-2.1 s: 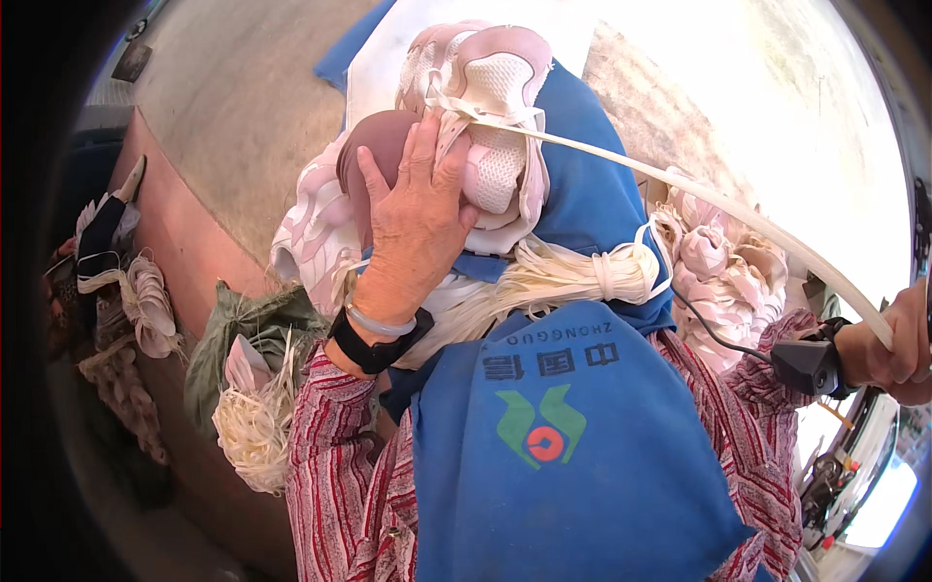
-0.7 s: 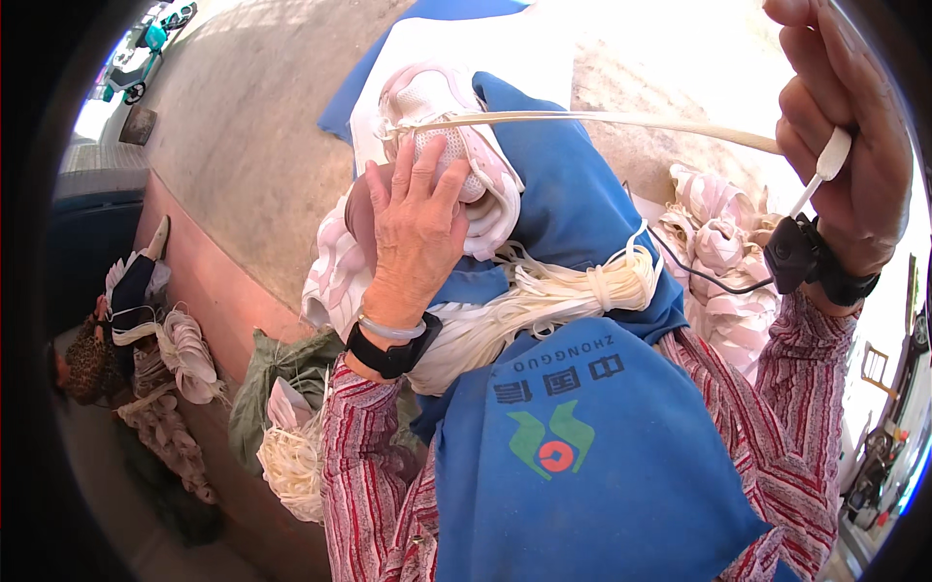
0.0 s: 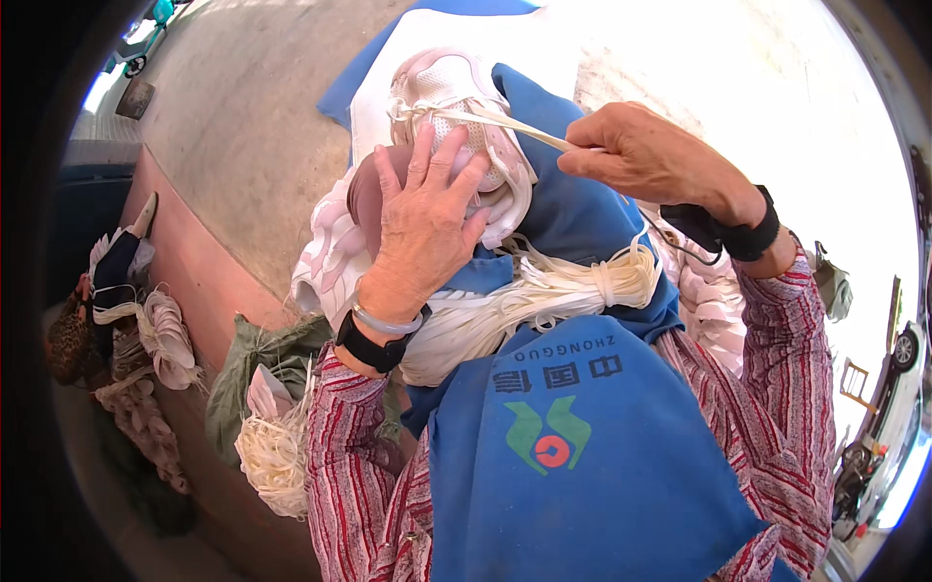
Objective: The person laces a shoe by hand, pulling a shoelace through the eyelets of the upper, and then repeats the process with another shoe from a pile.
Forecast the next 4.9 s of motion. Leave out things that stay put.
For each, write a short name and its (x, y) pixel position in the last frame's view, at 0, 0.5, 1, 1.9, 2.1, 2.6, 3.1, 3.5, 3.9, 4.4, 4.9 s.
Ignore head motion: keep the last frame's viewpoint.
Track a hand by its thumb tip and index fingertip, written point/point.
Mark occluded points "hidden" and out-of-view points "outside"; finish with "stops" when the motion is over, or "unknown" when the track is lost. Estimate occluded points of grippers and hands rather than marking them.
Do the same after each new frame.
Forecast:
white flat shoelace: (502, 124) (491, 156) (510, 108) (484, 130) (484, 132) (486, 219) (499, 162) (487, 168) (477, 175) (466, 148) (460, 179)
left hand: (481, 214)/(480, 162) (456, 78)/(465, 56) (453, 88)/(456, 61) (469, 142)/(503, 186) (473, 132)/(508, 170) (486, 130)/(529, 152) (615, 334)/(606, 333) (423, 147)/(428, 161) (446, 136)/(452, 168) (455, 160)/(471, 179) (460, 218)/(465, 235)
right hand: (571, 153)/(598, 162) (527, 163)/(542, 158) (550, 123)/(558, 137) (516, 393)/(521, 379) (593, 451)/(599, 422) (676, 417)/(657, 383) (493, 171)/(479, 205) (494, 199)/(499, 227) (479, 226)/(482, 247) (495, 155)/(502, 131) (514, 140)/(510, 128)

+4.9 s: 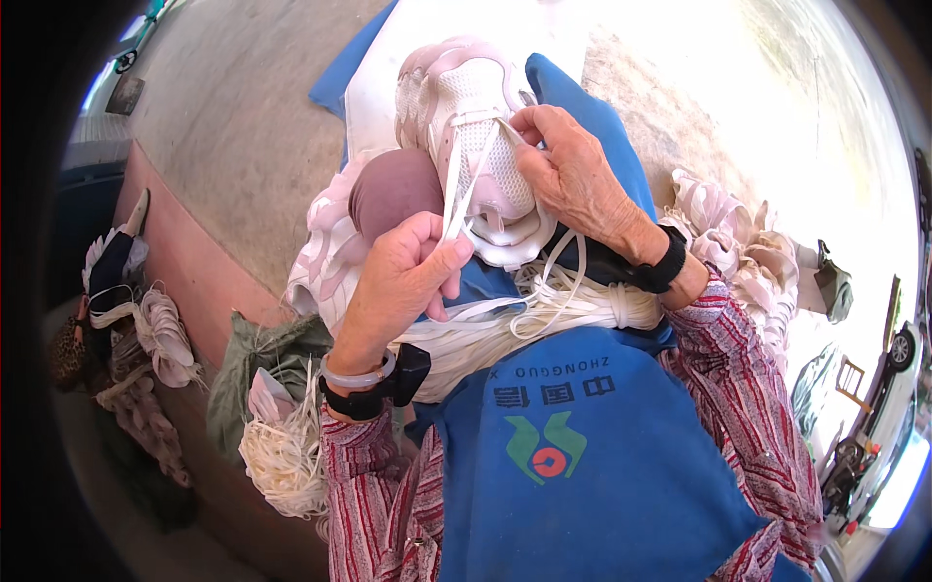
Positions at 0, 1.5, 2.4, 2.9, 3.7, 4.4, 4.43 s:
white flat shoelace: (466, 189) (470, 222) (462, 299) (500, 253) (538, 242) (480, 183) (472, 171)
left hand: (467, 235)/(471, 250) (449, 265)/(484, 280) (447, 476)/(481, 509) (556, 489)/(571, 497) (590, 462)/(585, 461) (430, 216)/(463, 245) (395, 214)/(430, 247)
right hand: (527, 146)/(522, 131) (567, 186)/(579, 154) (645, 255)/(614, 220) (568, 217)/(541, 198) (513, 158)/(478, 164) (519, 235)/(530, 229) (528, 220)/(529, 220)

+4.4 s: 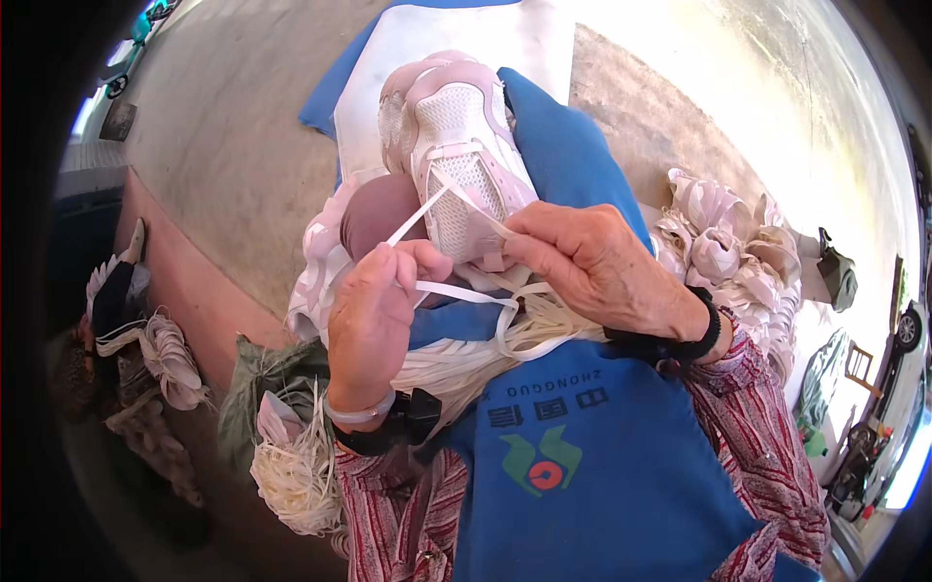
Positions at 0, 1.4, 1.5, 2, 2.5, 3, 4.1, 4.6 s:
white flat shoelace: (459, 196) (459, 222) (467, 220) (490, 222) (464, 286) (484, 228) (470, 163) (462, 161)
left hand: (387, 244)/(423, 274) (427, 202)/(420, 195) (439, 224)/(432, 218) (501, 286)/(493, 280) (556, 339)/(551, 336) (429, 315)/(425, 304) (400, 195)/(396, 181) (351, 194)/(359, 177)
right hand: (517, 244)/(520, 242) (528, 298)/(532, 291) (529, 300)/(528, 292) (515, 204)/(513, 200) (498, 246)/(471, 235) (589, 97)/(568, 128) (524, 162)/(510, 148) (574, 162)/(563, 154)

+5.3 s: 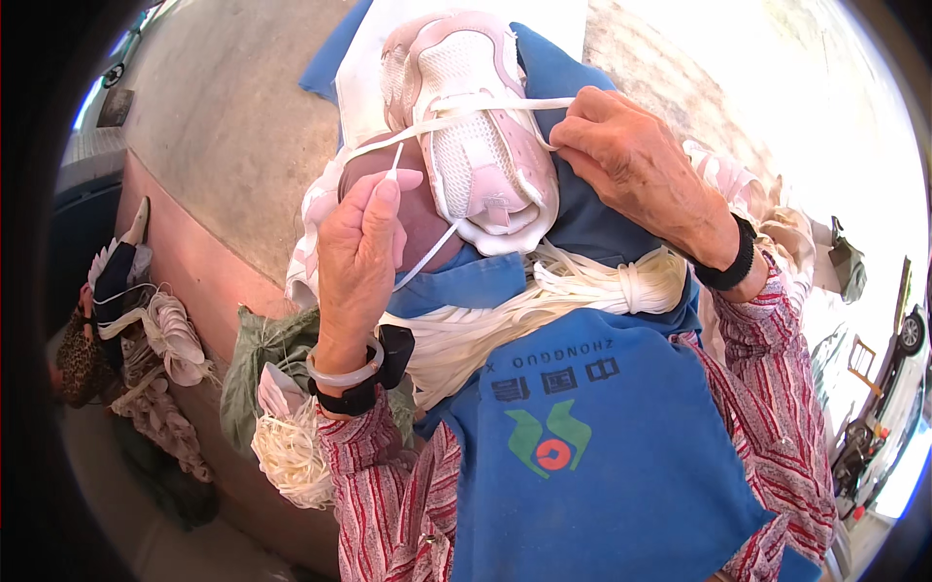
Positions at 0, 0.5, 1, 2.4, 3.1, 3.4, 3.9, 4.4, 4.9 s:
left hand: (394, 185)/(416, 181) (402, 160)/(406, 149) (397, 138)/(409, 151) (410, 123)/(416, 136) (425, 124)/(424, 129) (424, 116)/(423, 125) (433, 119)/(429, 122) (432, 123)/(427, 118) (425, 118)/(427, 121)
right hand: (566, 155)/(567, 146) (552, 138)/(550, 134) (534, 107)/(539, 111) (522, 103)/(531, 114) (516, 129)/(527, 93) (530, 129)/(516, 98) (528, 137)/(513, 111) (479, 152)/(473, 141) (472, 135)/(488, 130)

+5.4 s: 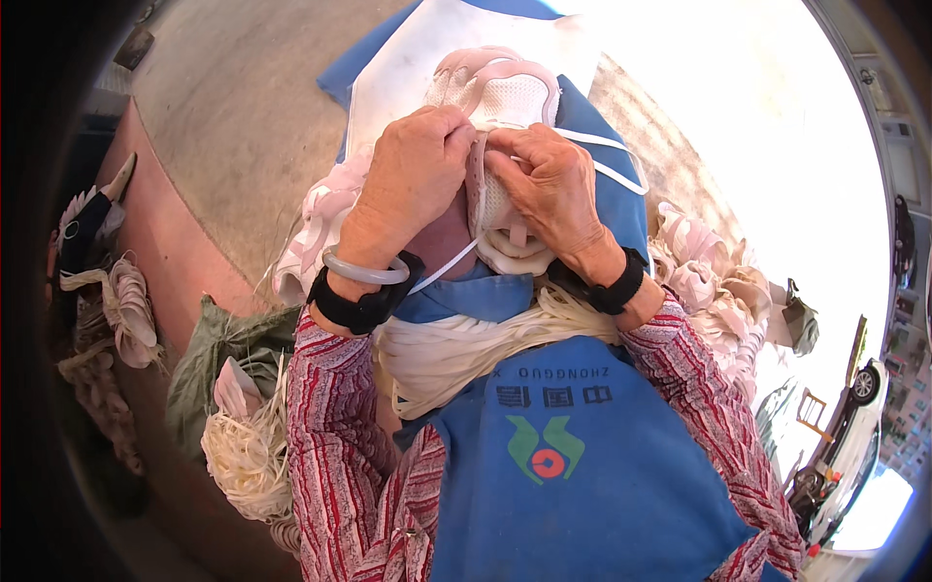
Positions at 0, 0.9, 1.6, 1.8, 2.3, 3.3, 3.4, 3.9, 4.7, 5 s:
white flat shoelace: (575, 138) (562, 134) (558, 221) (541, 253) (584, 183) (509, 138) (508, 137) (525, 161) (536, 142) (552, 173)
pink and white shoe upper: (498, 148) (492, 149) (525, 162) (525, 162) (525, 162) (525, 162) (525, 162) (525, 162) (529, 149) (511, 155)
left hand: (467, 131)/(462, 132) (475, 185)/(464, 151) (524, 191)/(550, 220) (502, 195)/(502, 210) (492, 205)/(475, 211) (485, 172)/(503, 208) (484, 169)/(503, 207) (498, 179)/(515, 211) (484, 148)/(479, 141) (475, 151)/(471, 158)
right hand: (493, 159)/(486, 145) (496, 175)/(500, 156) (721, 503)/(725, 497) (685, 402)/(679, 392) (879, 378)/(863, 389) (525, 184)/(538, 166) (522, 183)/(536, 166) (556, 353)/(565, 338) (540, 205)/(560, 214) (636, 299)/(649, 307)

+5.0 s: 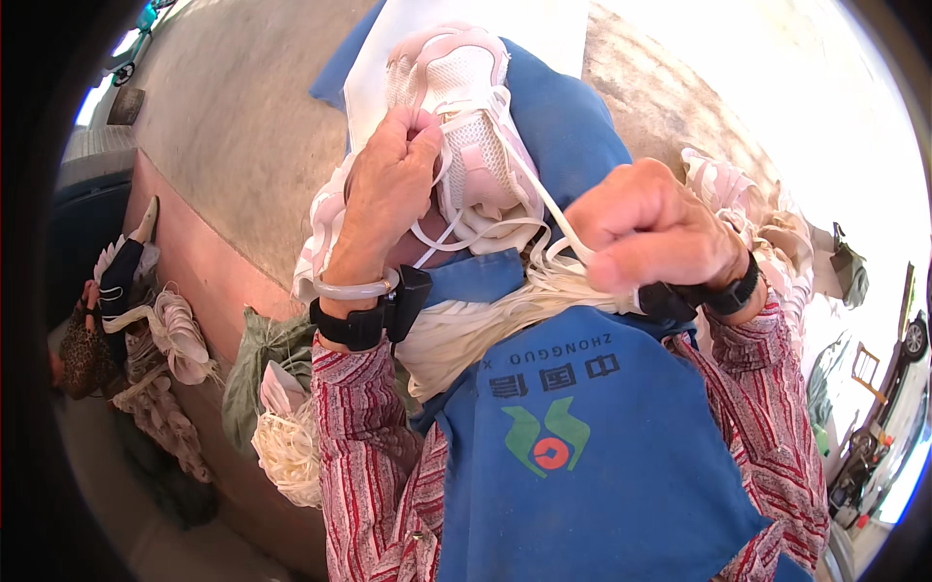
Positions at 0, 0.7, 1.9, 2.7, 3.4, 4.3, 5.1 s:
white flat shoelace: (502, 138) (471, 119) (483, 139) (486, 141) (496, 145) (463, 122) (461, 157)
left hand: (437, 131)/(438, 138) (446, 127)/(442, 131) (459, 153)/(442, 165) (440, 164)/(440, 137) (468, 194)/(497, 208) (421, 236)/(450, 219) (592, 352)/(572, 342)
right hand: (599, 270)/(627, 277) (495, 122)/(504, 105) (512, 198)/(539, 162) (529, 211)/(550, 185) (552, 189)/(559, 183) (554, 284)/(574, 298) (538, 173)/(526, 170)

